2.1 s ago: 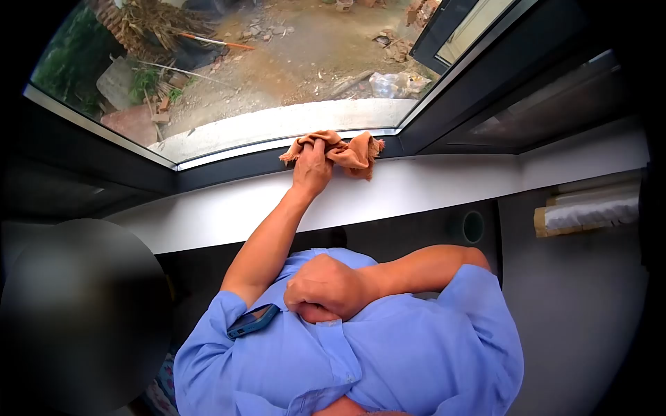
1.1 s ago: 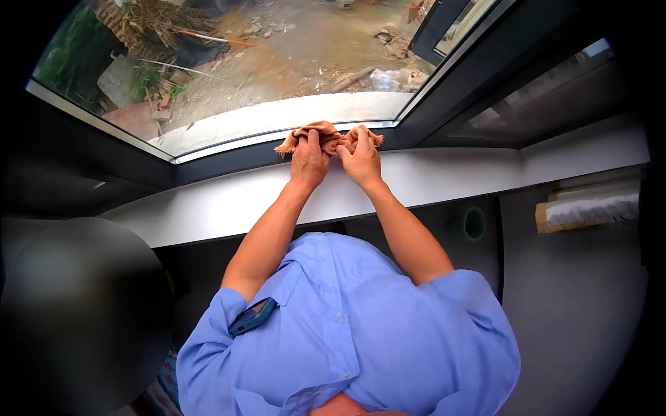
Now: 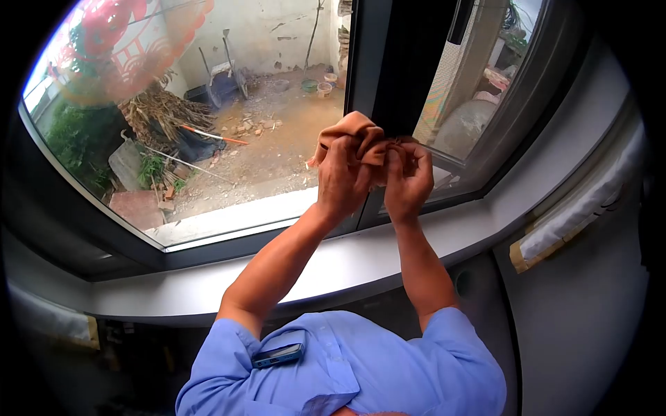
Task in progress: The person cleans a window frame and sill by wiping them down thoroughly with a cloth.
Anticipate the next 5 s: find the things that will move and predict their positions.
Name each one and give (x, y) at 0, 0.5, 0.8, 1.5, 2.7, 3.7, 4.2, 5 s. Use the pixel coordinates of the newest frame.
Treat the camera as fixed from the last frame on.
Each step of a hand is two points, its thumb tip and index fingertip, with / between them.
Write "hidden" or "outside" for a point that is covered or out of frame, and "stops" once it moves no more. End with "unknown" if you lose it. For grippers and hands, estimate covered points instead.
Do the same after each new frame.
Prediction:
orange cloth: (359, 142) (367, 120) (386, 11) (407, 55) (353, 183) (392, 76) (367, 193) (336, 217)
left hand: (374, 142)/(358, 117) (386, 123)/(364, 89) (412, 16)/outside (415, 46)/(433, 28) (364, 176)/(352, 163) (377, 84)/(364, 62) (361, 174)/(351, 160) (325, 223)/(321, 214)
right hand: (399, 133)/(409, 129) (402, 121)/(418, 107) (440, 43)/(453, 33) (417, 89)/(429, 77) (376, 190)/(384, 183) (405, 100)/(424, 102) (380, 181)/(390, 179) (344, 225)/(345, 216)

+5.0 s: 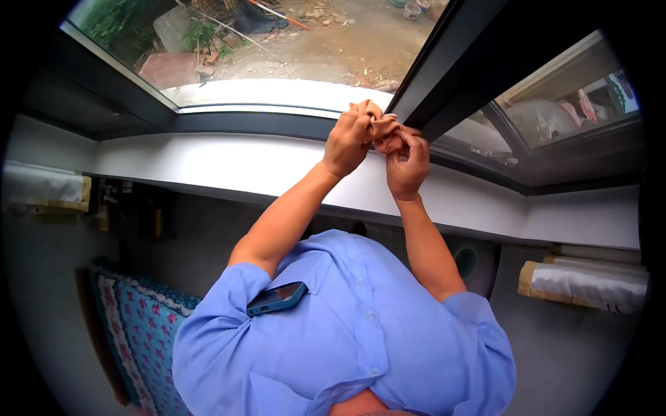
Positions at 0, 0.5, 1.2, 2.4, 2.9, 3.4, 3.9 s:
orange cloth: (381, 128) (287, 119) (382, 146) (453, 106) (529, 21) (457, 112) hidden
left hand: (364, 129)/(364, 116) (275, 121)/(274, 108) (385, 140)/(385, 132) (448, 100)/(441, 80) (521, 42)/outside (456, 87)/(456, 69) unknown
right hand: (385, 140)/(392, 131) (297, 126)/(299, 116) (391, 156)/(407, 143) (451, 109)/(475, 113) (531, 49)/(557, 65) (462, 105)/(485, 108) unknown

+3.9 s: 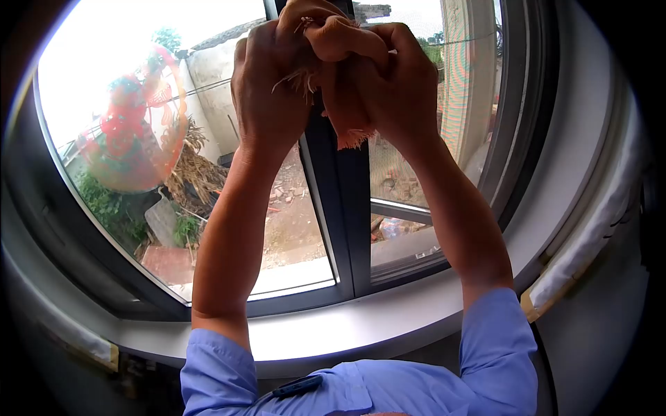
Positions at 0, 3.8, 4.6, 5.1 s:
orange cloth: (331, 57) (326, 78) (366, 124) (359, 162)
left hand: (320, 69)/(301, 36) outside (369, 94)/(379, 72) (346, 166)/(360, 133)
right hand: (353, 62)/(368, 54) (331, 23)/outside (354, 138)/(369, 100) (351, 186)/(362, 160)

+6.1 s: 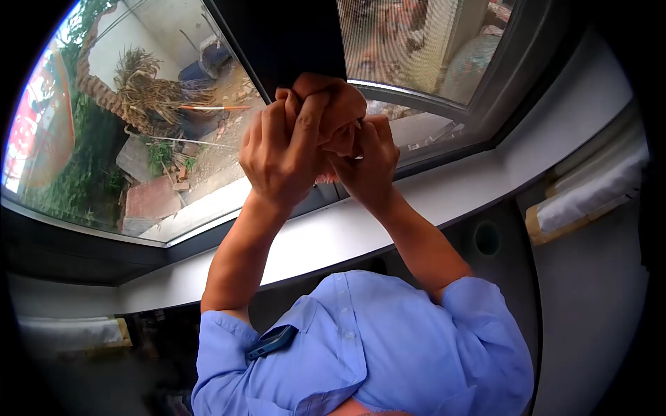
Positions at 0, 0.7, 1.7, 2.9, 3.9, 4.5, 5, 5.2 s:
orange cloth: (327, 112) (332, 144) (342, 188) (285, 9) (314, 111) (304, 51) (259, 3) (267, 14)
left hand: (315, 118)/(320, 88) (329, 156)/(325, 130) (338, 191)/(338, 175) (294, 53)/(282, 18) (313, 105)/(297, 78) (302, 67)/(274, 24) unknown
right hand: (323, 139)/(345, 122) (329, 160)/(348, 149) (342, 191)/(348, 185) (315, 68)/(338, 48) (327, 125)/(337, 115) (319, 83)/(329, 64) outside outside

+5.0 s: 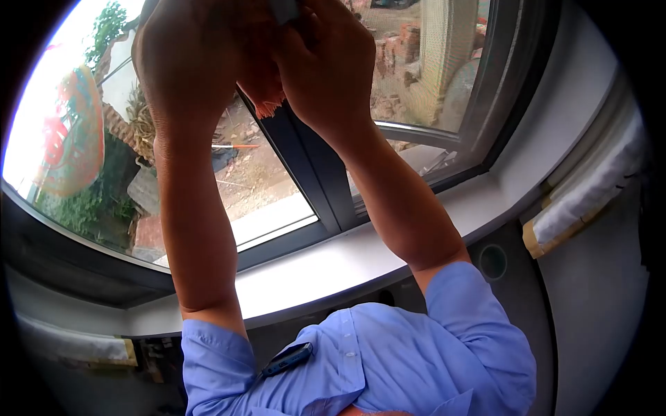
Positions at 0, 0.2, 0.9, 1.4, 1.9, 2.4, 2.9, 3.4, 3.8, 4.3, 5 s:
orange cloth: (260, 68) (267, 79) (313, 158) (338, 223) (289, 235) (195, 275) (227, 259) (288, 237) (206, 271) (229, 261) (256, 250)
left hand: (164, 10)/outside (250, 45)/outside (306, 148)/(293, 118) (337, 227)/(332, 216) (284, 248)/(278, 237) (182, 279)/(176, 275) (228, 265)/(221, 263) (280, 252)/(273, 245) (192, 278)/(186, 274) (229, 264)/(221, 262) (240, 260)/(234, 253)
right hand: (266, 21)/outside (279, 66)/(291, 36) (324, 157)/(335, 133) (342, 228)/(348, 215) (293, 252)/(291, 240) (198, 288)/(191, 273) (234, 266)/(233, 257) (292, 248)/(292, 235) (213, 284)/(201, 271) (241, 267)/(238, 258) (261, 262)/(258, 249)

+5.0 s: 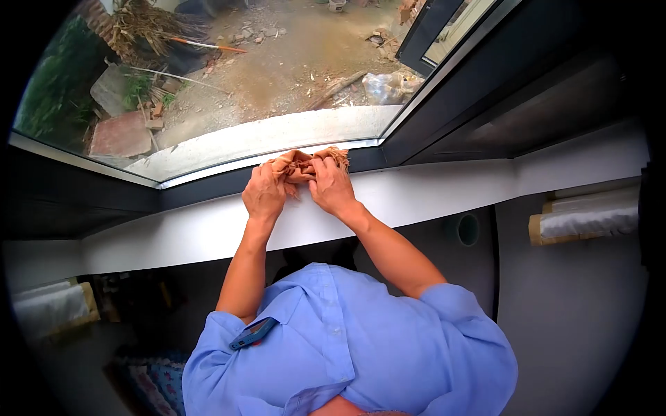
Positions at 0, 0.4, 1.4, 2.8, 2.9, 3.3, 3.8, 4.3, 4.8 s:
orange cloth: (301, 166) (189, 192) (421, 162) (453, 130) (442, 141) (481, 118) (483, 114) (476, 126) (449, 143)
left hand: (275, 175)/(266, 165) (175, 198)/(167, 195) (421, 154)/(409, 140) (448, 138)/(429, 122) (440, 148)/(424, 136) (476, 126)/(468, 115) (465, 110)/(458, 99) (499, 125)/(473, 96) (460, 134)/(446, 118)
right hand: (305, 182)/(305, 166) (203, 201)/(201, 191) (430, 163)/(440, 153) (470, 135)/(481, 133) (457, 142)/(466, 138) (496, 122)/(509, 119) (492, 138)/(513, 121) (471, 137)/(487, 127) (444, 145)/(458, 135)

